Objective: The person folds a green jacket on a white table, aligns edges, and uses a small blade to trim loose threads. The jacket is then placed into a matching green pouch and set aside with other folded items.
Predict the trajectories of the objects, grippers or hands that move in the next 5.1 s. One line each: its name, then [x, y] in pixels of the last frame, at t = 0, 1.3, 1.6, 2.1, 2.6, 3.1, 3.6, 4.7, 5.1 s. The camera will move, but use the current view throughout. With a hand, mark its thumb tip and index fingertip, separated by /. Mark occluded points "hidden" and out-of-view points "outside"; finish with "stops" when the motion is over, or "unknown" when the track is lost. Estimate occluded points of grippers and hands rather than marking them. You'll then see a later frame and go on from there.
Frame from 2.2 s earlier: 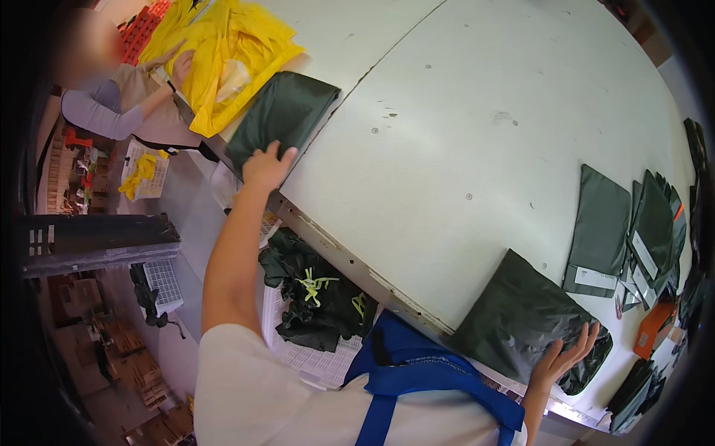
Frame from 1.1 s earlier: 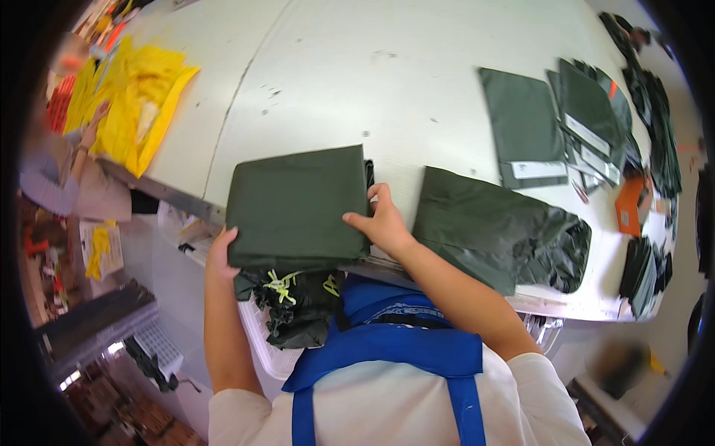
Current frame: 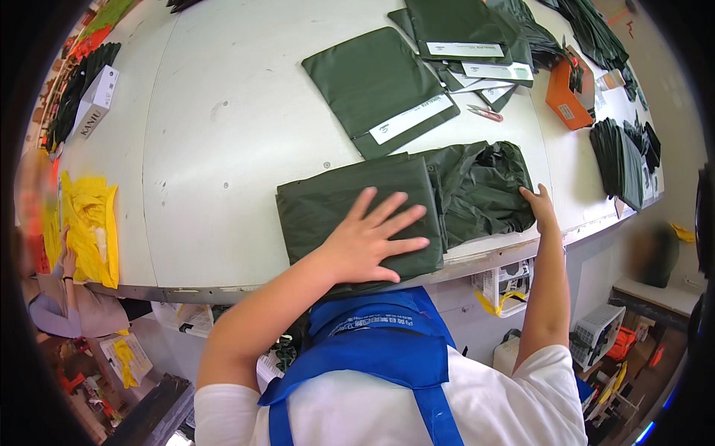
dark green jacket: [475, 195] [432, 194] [425, 200] [418, 194] [422, 188] [420, 196] [418, 197] [414, 210] [412, 217]
small red-handled thread snips: [485, 113] [485, 113] [485, 113] [478, 143] [438, 213] [497, 192] [481, 206] stops
left hand: [391, 279]/[420, 241] [397, 233]/[417, 208] [400, 217]/[406, 208] [408, 219]/[408, 212] [410, 212]/[407, 207] [395, 229]/[406, 209] [360, 239]/[370, 215] [382, 278]/[398, 259] [388, 294]/[403, 281]
right hand: [522, 190]/[534, 185] [423, 285]/[406, 257] [484, 148]/[477, 136] [480, 158]/[477, 147] [436, 219]/[442, 208] [490, 200]/[495, 193] [412, 278]/[414, 238] [467, 241]/[467, 236] [421, 275]/[417, 259]

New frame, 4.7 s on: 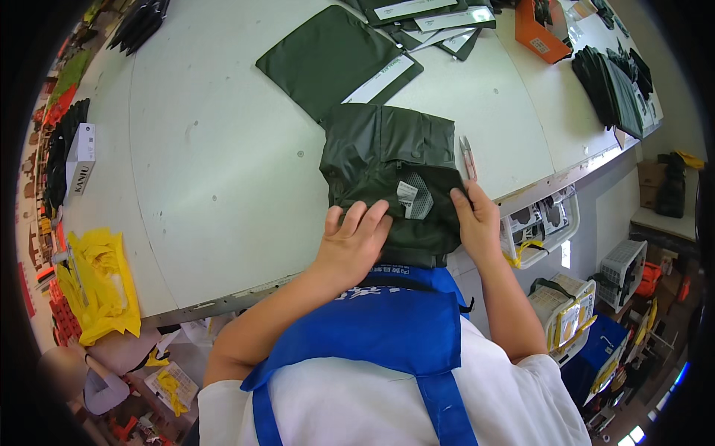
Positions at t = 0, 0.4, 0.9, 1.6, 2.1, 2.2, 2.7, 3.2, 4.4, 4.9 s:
dark green jacket: [391, 178] [394, 186] [382, 191] [388, 204] [384, 196] [379, 199] [382, 196] [398, 190] [368, 218] [397, 227]
green pouch with white label: [337, 65] [337, 65] [337, 65] [337, 65] [337, 65] [337, 65] [337, 65] [337, 65] [298, 143] [316, 131]
left hand: [376, 253]/[386, 231] [382, 269]/[393, 253] [380, 269]/[386, 253] [339, 199]/[339, 195] [386, 223]/[386, 211] [385, 228]/[385, 216] [388, 229]/[389, 221] [390, 240]/[393, 220] [319, 213]/[320, 185] [341, 234]/[337, 211]
right hand: [454, 199]/[455, 194] [419, 243]/[413, 227] [383, 199]/[402, 160] [427, 195]/[428, 189] [413, 202]/[427, 159] [404, 227]/[425, 171] [407, 236]/[418, 164] [412, 234]/[436, 167] [407, 229]/[367, 178] [376, 193]/[382, 153]

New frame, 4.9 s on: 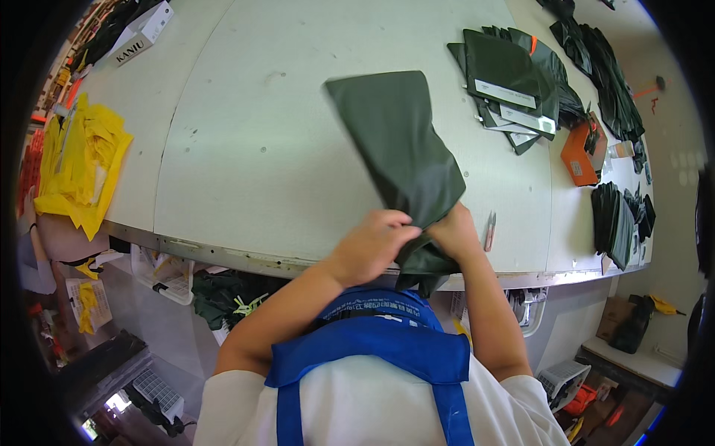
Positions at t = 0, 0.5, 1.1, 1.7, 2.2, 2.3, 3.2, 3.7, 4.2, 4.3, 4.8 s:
dark green jacket: [425, 259] [432, 242] [421, 233] [413, 238] [416, 221] [399, 222] [379, 265] [375, 269] [382, 266] [382, 279] [378, 262]
green pouch with white label: [400, 147] [443, 135] [426, 141] [406, 143] [412, 128] [399, 133] [364, 179] [372, 186] [365, 186] [367, 202] [379, 187]
left hand: [389, 241]/[406, 220] [387, 212]/[396, 175] [377, 243]/[382, 237] [394, 216]/[365, 167] [389, 211]/[369, 180] [372, 210]/[375, 192] [356, 255]/[352, 214] [356, 250]/[364, 233] [350, 256]/[340, 221] [350, 269]/[339, 233] [336, 248]/[332, 232]
right hand: [423, 222]/[439, 193] [452, 188]/[452, 170] [435, 188]/[433, 181] [409, 194]/[406, 175] [433, 175]/[413, 167] [419, 179]/[406, 171] [380, 213]/[371, 187] [363, 222]/[365, 192] [409, 205]/[422, 199] [404, 227]/[414, 224] [420, 221]/[422, 229]

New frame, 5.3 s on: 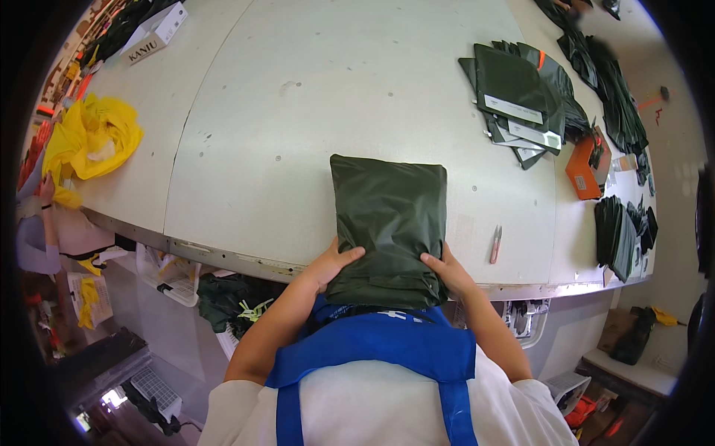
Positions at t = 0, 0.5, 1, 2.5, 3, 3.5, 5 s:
dark green jacket: [385, 295] [371, 257] [357, 220] [397, 258] [390, 247] [381, 259] hidden
green pouch with white label: [389, 221] [403, 182] [403, 244] [431, 260] [426, 255] [428, 250] [422, 214]
left hand: [366, 249]/[361, 229] [312, 181]/[336, 175] [347, 210]/[346, 208] [393, 238]/[404, 232] [381, 222]/[381, 216] [379, 195]/[374, 180] [371, 252]/[369, 228]
right hand: [424, 255]/[428, 241] [430, 224]/[424, 216] [380, 185]/[380, 167] [429, 258]/[419, 214] [429, 221]/[414, 192] [401, 208]/[404, 189] [377, 254]/[371, 222]

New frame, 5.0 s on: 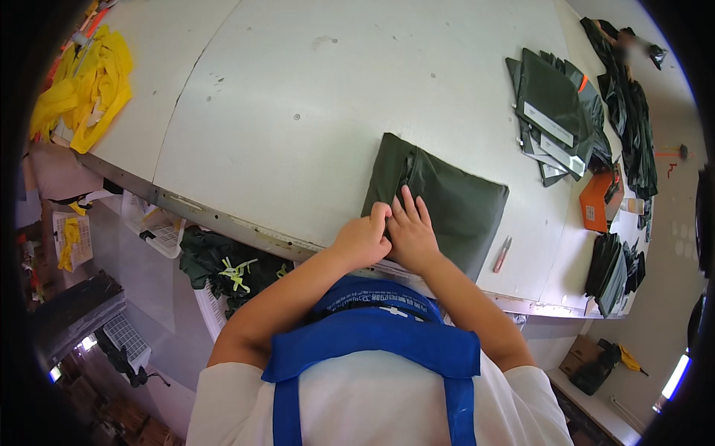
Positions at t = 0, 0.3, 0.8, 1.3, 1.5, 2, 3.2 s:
green pouch with white label: [441, 210] [438, 206] [440, 206] [435, 199] [432, 205] [434, 207] [420, 194]
left hand: [380, 239]/[383, 213] [373, 228]/[368, 199] [383, 209]/[376, 194] [390, 197]/[384, 191] [395, 209]/[389, 203] [384, 201]/[380, 193] [367, 235]/[362, 227]
right hand: [385, 241]/[385, 206] [405, 209]/[407, 182] [407, 164]/[413, 166] [406, 212]/[404, 189] [394, 213]/[392, 199] [381, 267]/[374, 262] [372, 224]/[375, 219]

